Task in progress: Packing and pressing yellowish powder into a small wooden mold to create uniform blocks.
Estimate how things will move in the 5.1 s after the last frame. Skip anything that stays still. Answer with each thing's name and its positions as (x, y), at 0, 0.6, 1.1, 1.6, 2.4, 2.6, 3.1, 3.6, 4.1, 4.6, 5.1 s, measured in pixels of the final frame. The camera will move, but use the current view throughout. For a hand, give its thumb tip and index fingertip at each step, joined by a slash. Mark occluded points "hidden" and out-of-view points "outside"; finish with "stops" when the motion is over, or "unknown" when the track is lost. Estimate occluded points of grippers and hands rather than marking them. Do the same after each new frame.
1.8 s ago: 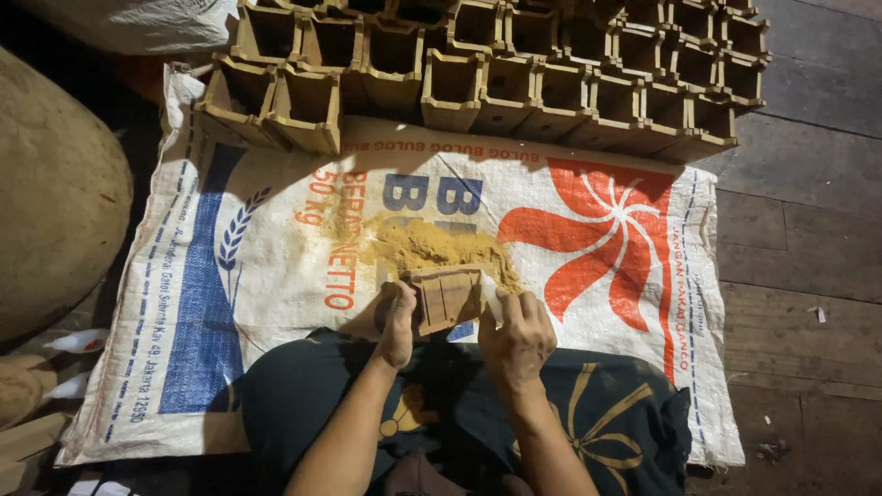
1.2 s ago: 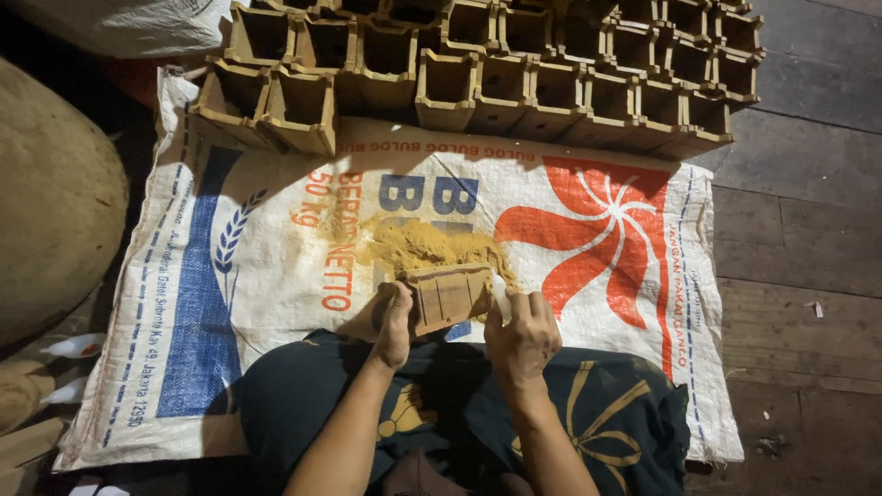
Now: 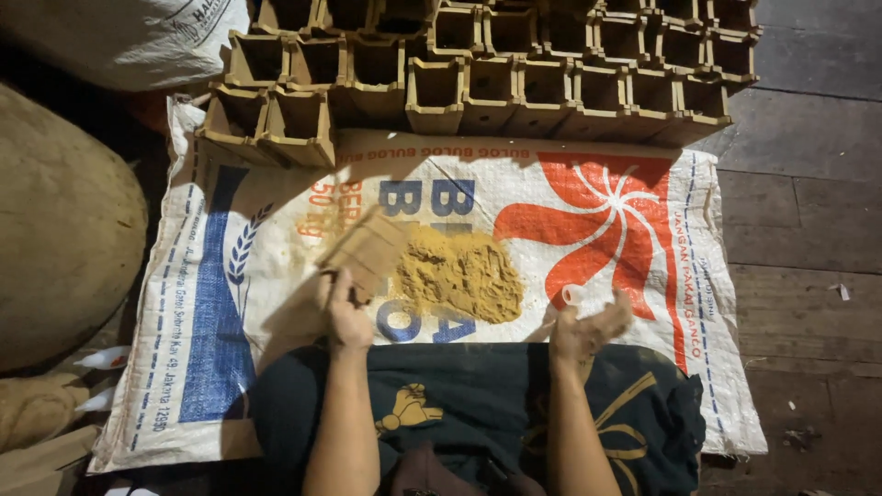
small grooved wooden box mold: (365, 252) (437, 292) (445, 297) (399, 271) (421, 277) (431, 280) (431, 284) (440, 286) (429, 282) (434, 284) (443, 286)
left hand: (348, 269)/(344, 259) (385, 264)/(395, 251) (423, 308)/(416, 323) (390, 271)/(387, 293) (397, 269)/(390, 297) (403, 275)/(396, 298) (400, 274)/(401, 293) (404, 280)/(415, 269) (402, 271)/(413, 281) (403, 272)/(414, 271) (405, 276)/(421, 269)
right hand: (575, 302)/(616, 285) (462, 315)/(476, 296) (494, 279)/(481, 307) (464, 297)/(465, 288) (457, 302)/(464, 287) (463, 307)/(470, 287) (460, 317)/(470, 294) (465, 306)/(475, 290) (480, 310)/(488, 289) (468, 313)/(473, 304) (462, 308)/(475, 299)

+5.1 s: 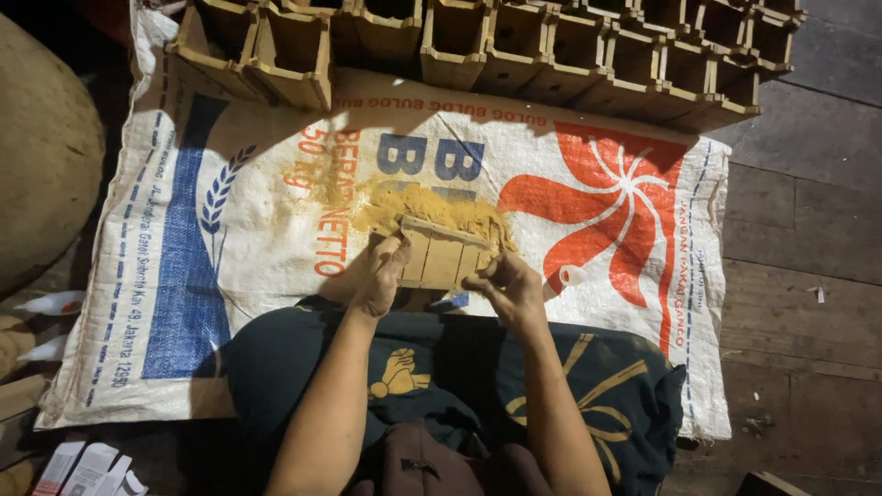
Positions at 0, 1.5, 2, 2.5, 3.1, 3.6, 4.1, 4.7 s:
left hand: (405, 243)/(420, 237) (413, 232)/(418, 227) (405, 238)/(416, 235) (405, 240)/(422, 251) (406, 234)/(423, 234) (408, 226)/(427, 221) (417, 229)/(414, 228) (411, 238)/(421, 234)
right hand: (465, 282)/(478, 273) (487, 275)/(491, 267) (451, 281)/(457, 278) (453, 271)/(493, 248) (457, 269)/(489, 244) (462, 262)/(496, 244) (498, 272)/(500, 275) (429, 286)/(479, 235)

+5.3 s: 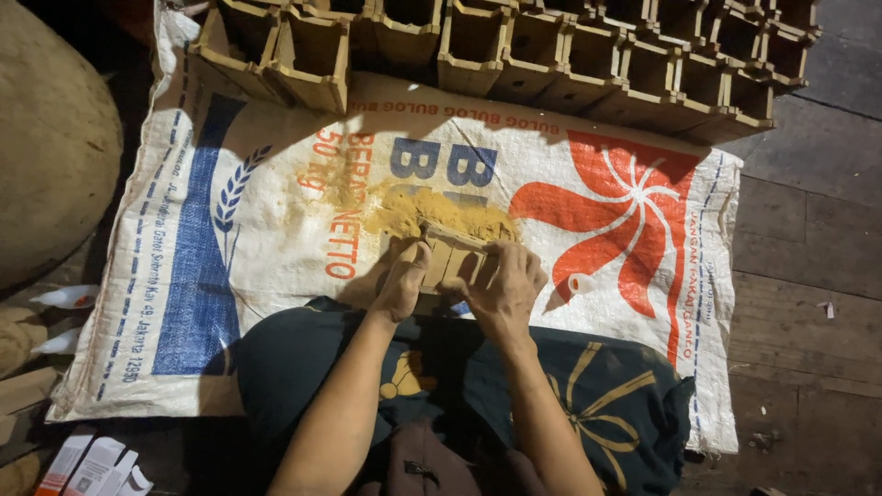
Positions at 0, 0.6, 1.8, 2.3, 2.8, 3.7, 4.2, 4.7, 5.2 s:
left hand: (423, 244)/(435, 235) (410, 238)/(415, 232) (424, 245)/(439, 232) (409, 234)/(418, 226) (408, 239)/(422, 230) (407, 247)/(430, 231) (394, 246)/(415, 231) (408, 249)/(431, 235) (415, 248)/(439, 236)
right hand: (458, 265)/(481, 249) (501, 284)/(507, 278) (448, 280)/(470, 273) (496, 281)/(504, 270) (494, 267)/(501, 270) (445, 272)/(456, 272) (497, 290)/(502, 290) (433, 292)/(440, 291) (437, 286)/(445, 279)

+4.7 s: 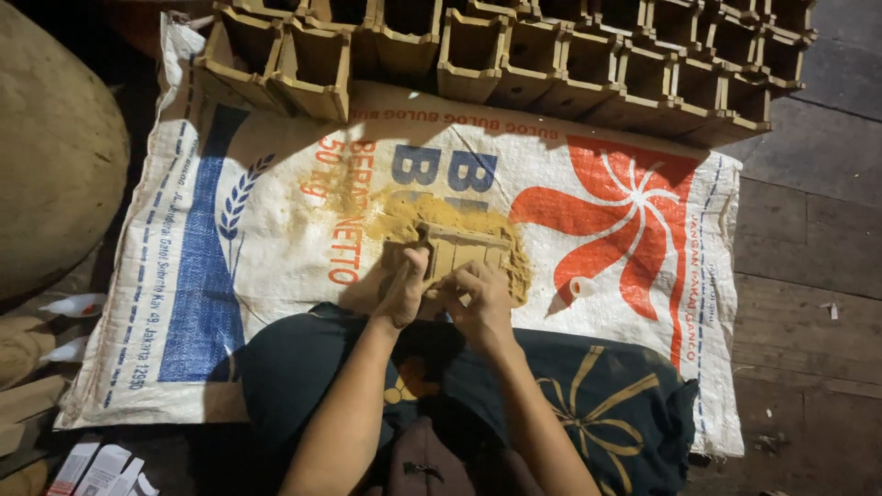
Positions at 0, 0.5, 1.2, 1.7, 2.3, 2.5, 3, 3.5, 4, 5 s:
left hand: (409, 250)/(432, 237) (416, 249)/(440, 237) (398, 242)/(416, 232) (385, 248)/(412, 229) (395, 242)/(422, 225) (398, 249)/(420, 237) (403, 248)/(420, 233) stops
right hand: (435, 293)/(441, 291) (438, 287)/(447, 280) (515, 285)/(517, 282) (499, 286)/(504, 281) (485, 294)/(496, 284) (491, 295)/(500, 281) (490, 292)/(502, 278) (488, 280)/(503, 266) (500, 285)/(504, 281) (482, 300)/(501, 275)

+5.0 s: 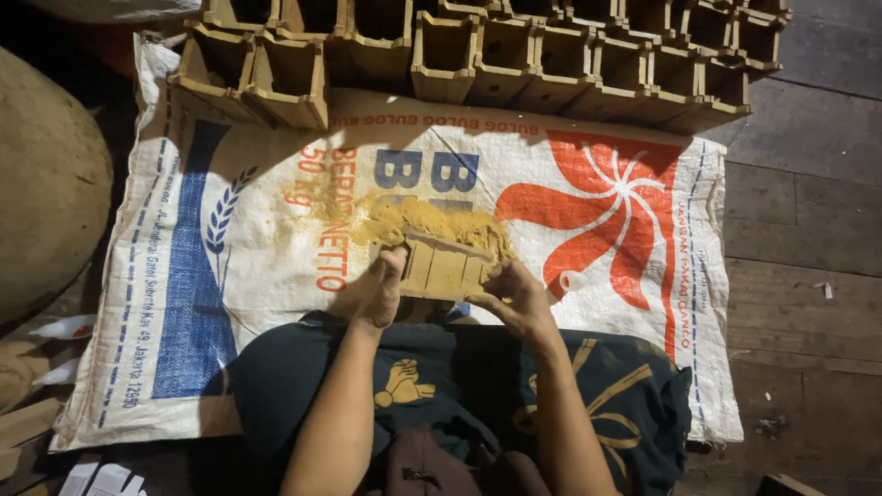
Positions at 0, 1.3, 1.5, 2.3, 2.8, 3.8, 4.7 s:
right hand: (471, 301)/(490, 275) (457, 280)/(489, 268) (454, 282)/(484, 266) (472, 281)/(473, 281) (434, 277)/(439, 279) (466, 288)/(458, 292) (427, 306)/(410, 286)

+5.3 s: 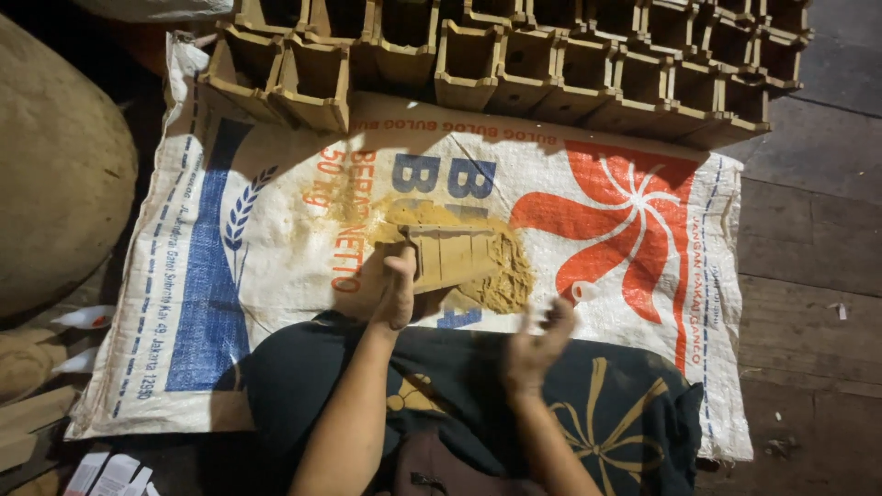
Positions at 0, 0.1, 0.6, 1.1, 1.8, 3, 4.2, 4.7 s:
small white glue bottle: (582, 292) (582, 292) (576, 295) (448, 316) (443, 316) (451, 316) (477, 310) (486, 305)
left hand: (390, 250)/(418, 222) (388, 251)/(410, 225) (392, 251)/(417, 225) (378, 256)/(427, 224) (383, 258)/(436, 230) (384, 258)/(434, 236) (382, 260)/(439, 244) (387, 249)/(423, 223)
right hand: (527, 305)/(551, 296) (558, 302)/(604, 308) (564, 286)/(567, 289) (455, 327)/(459, 303) (451, 331)/(449, 303) (454, 325)/(458, 302) (477, 315)/(484, 297) (487, 308)/(491, 297)

